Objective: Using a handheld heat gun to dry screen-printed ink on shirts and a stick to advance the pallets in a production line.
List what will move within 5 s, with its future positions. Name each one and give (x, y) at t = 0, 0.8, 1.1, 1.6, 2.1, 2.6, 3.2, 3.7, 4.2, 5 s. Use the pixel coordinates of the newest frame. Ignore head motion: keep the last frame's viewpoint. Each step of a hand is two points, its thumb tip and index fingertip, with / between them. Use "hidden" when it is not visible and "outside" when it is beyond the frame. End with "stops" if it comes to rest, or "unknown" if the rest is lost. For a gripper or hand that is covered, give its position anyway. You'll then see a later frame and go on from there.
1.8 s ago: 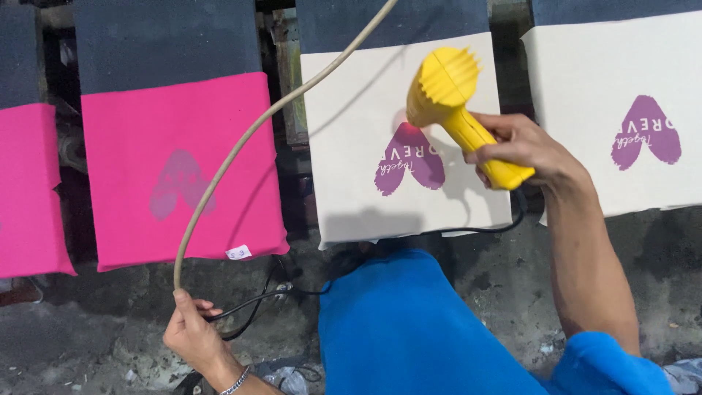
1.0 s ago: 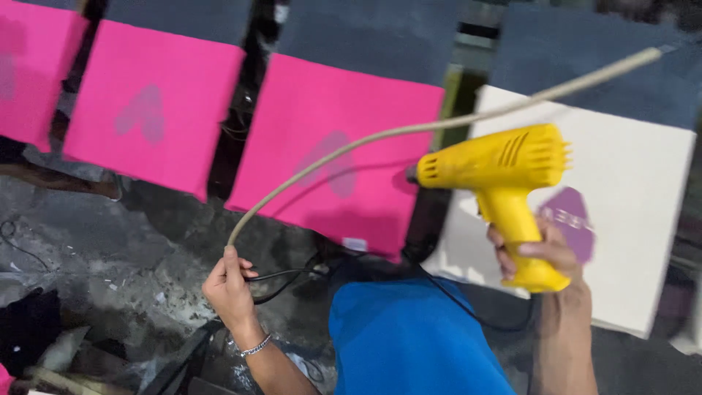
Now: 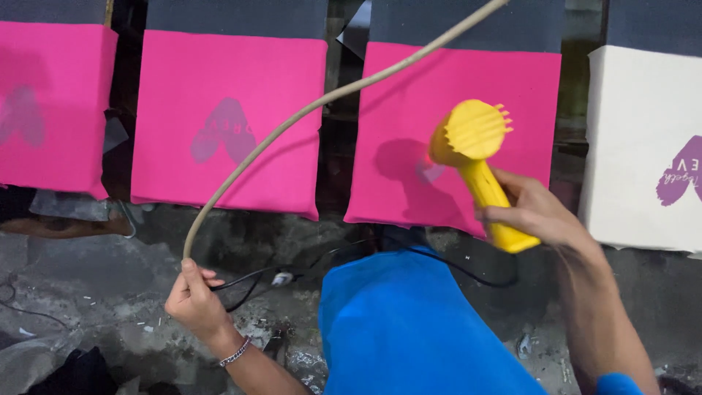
yellow heat gun: (472, 156) (461, 159) (489, 145) (477, 180) (465, 151) (483, 151) (487, 126) (483, 113) (509, 110) (510, 154)
beige power cable: (316, 104) (332, 94) (316, 89) (358, 100) (332, 91) (354, 102) (354, 88) (364, 94) stops
left hand: (186, 261)/(217, 275) (189, 241)/(218, 261) (188, 238)/(218, 258) (193, 237)/(223, 257) (194, 239)/(221, 259) (190, 240)/(221, 259) (196, 229)/(222, 252) (196, 230)/(224, 251) (194, 229)/(221, 251) (206, 215)/(231, 237)
right hand: (477, 216)/(466, 187) (478, 215)/(463, 195) (492, 202)/(481, 172) (500, 238)/(482, 202) (473, 205)/(460, 182) (495, 205)/(482, 187) (490, 179)/(486, 171) (488, 165)/(480, 154) (509, 164)/(507, 160) (514, 204)/(499, 179)

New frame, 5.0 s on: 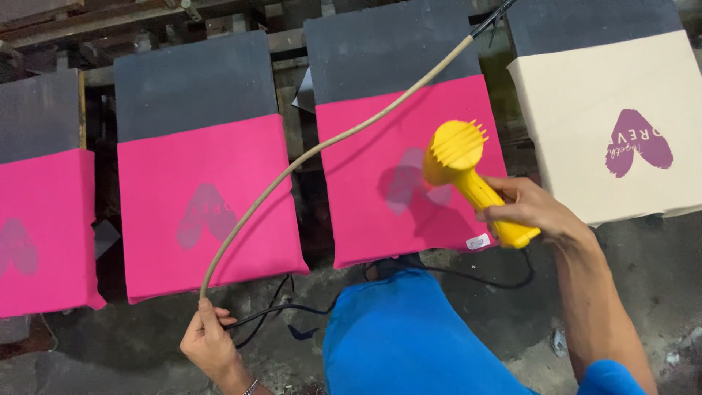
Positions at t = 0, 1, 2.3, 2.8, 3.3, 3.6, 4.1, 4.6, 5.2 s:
yellow heat gun: (461, 171) (478, 195) (457, 167) (193, 234) (162, 253) (164, 251) (139, 239) (147, 249) (148, 235)
beige power cable: (321, 146) (309, 146) (291, 150) (158, 197) (76, 193) (101, 191) (100, 192) (79, 181) (102, 190)
left hand: (201, 298)/(230, 313) (191, 304)/(221, 317) (166, 306)/(195, 321) outside/(23, 363) outside outside outside outside outside
right hand: (478, 214)/(460, 195) (505, 244)/(482, 216) (480, 223)/(465, 203) (198, 292)/(198, 263) (164, 303)/(173, 281) (163, 302)/(174, 282) (135, 291)/(150, 261) (146, 299)/(160, 280) (146, 284)/(162, 263)

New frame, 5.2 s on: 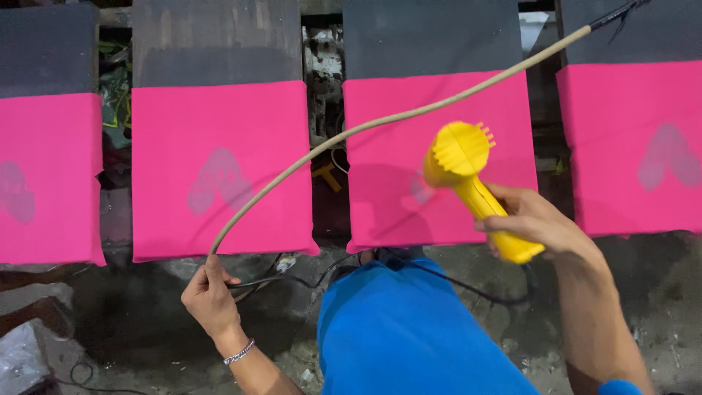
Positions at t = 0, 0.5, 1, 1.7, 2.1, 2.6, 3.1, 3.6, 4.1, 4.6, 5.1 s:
yellow heat gun: (463, 174) (465, 161) (483, 150) (482, 134) (491, 139) (510, 153) (514, 173) (513, 163) (511, 138) (529, 159) (336, 200)
beige power cable: (373, 124) (351, 114) (373, 129) (359, 119) (362, 123) (362, 112) (360, 110) (361, 117) (352, 119) (357, 137) (256, 143)
left hand: (211, 254)/(231, 286) (213, 255)/(232, 285) (213, 255)/(234, 282) (208, 254)/(228, 284) (206, 253)/(228, 283) (217, 240)/(235, 272) (217, 239)/(236, 267) (216, 243)/(235, 273) (208, 256)/(229, 286) (198, 275)/(216, 288) (67, 261)/(89, 269)
right hand: (475, 226)/(461, 207) (473, 214)/(466, 197) (487, 204)/(484, 192) (489, 185)/(483, 174) (502, 188)/(500, 184) (511, 203)/(503, 186) (519, 223)/(508, 203) (518, 212)/(510, 199) (516, 187)/(520, 182) (547, 203)/(528, 177) (341, 265)/(340, 237)

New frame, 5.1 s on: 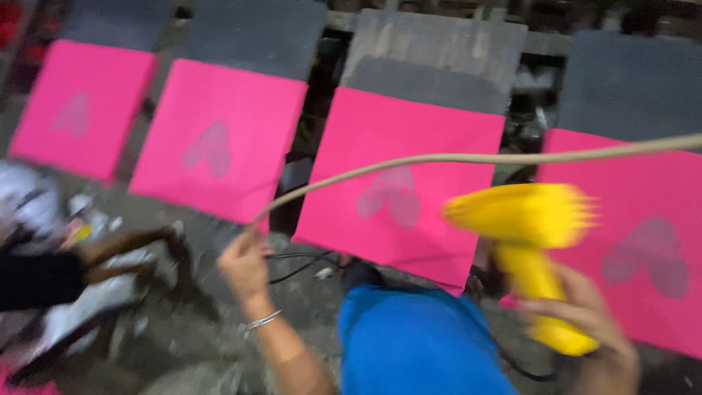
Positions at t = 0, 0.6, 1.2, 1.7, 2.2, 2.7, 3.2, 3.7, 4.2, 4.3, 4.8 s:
yellow heat gun: (524, 236) (369, 192) (353, 199) (360, 201) (369, 191) (378, 210) (375, 179) (385, 161) (377, 165) (383, 148) (400, 155)
beige power cable: (439, 158) (281, 97) (310, 114) (283, 92) (298, 106) (299, 106) (301, 102) (309, 117) (300, 107) (301, 107) (308, 117)
left hand: (256, 229)/(266, 239) (135, 192)/(149, 220) (145, 172)/(160, 203) (155, 164)/(162, 193) (157, 166)/(164, 194) (151, 167)/(162, 195) (153, 170)/(161, 196) (148, 173)/(160, 200) stops
right hand: (523, 307)/(516, 276) (355, 242)/(366, 214) (338, 247)/(353, 214) (341, 250)/(354, 223) (349, 236)/(361, 210) (356, 256)/(369, 228) (358, 224)/(367, 213) (366, 207)/(377, 193) (368, 210)/(373, 204) (369, 192)/(376, 180) (385, 203)/(393, 198)

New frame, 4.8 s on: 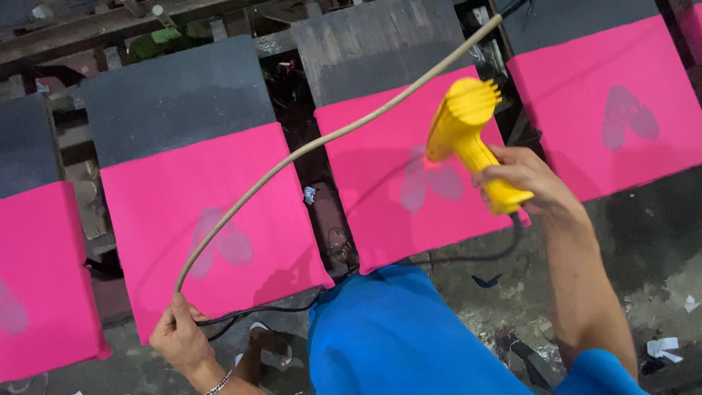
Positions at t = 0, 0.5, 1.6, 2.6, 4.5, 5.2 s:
yellow heat gun: (465, 134) (471, 154) (504, 192) (462, 123) (218, 292) (199, 265)
beige power cable: (315, 144) (309, 133) (304, 135) (301, 146) hidden hidden
left hand: (175, 294)/(201, 313) (188, 282)/(210, 303) (190, 279)/(214, 301) (177, 299)/(204, 320) unknown
right hand: (475, 183)/(477, 175) (482, 202)/(470, 186) (518, 239)/(502, 213) (473, 172)/(467, 161) (223, 346)/(223, 312) (191, 333)/(207, 298)

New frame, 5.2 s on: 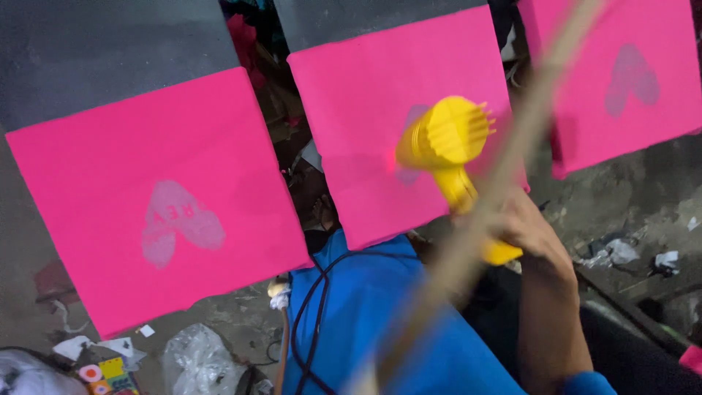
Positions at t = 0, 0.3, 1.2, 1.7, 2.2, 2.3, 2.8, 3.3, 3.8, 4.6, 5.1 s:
yellow heat gun: (450, 159) (447, 169) (470, 177) (455, 140) (470, 137) (468, 140) (472, 106) (483, 117) (499, 118) (499, 171) (511, 182)
beige power cable: hidden (290, 142) (229, 112) (226, 111) (266, 105) (270, 101) (246, 97) (262, 92) (263, 103) (249, 90) (239, 90)
right hand: (461, 227)/(451, 196) (456, 228)/(442, 205) (475, 238)/(464, 213) (459, 199)/(450, 181) (482, 195)/(476, 181) (483, 198)/(473, 183) (474, 165)/(471, 149) (492, 178)/(487, 165) (499, 176)/(490, 159) (518, 226)/(496, 187) (529, 238)/(506, 192)

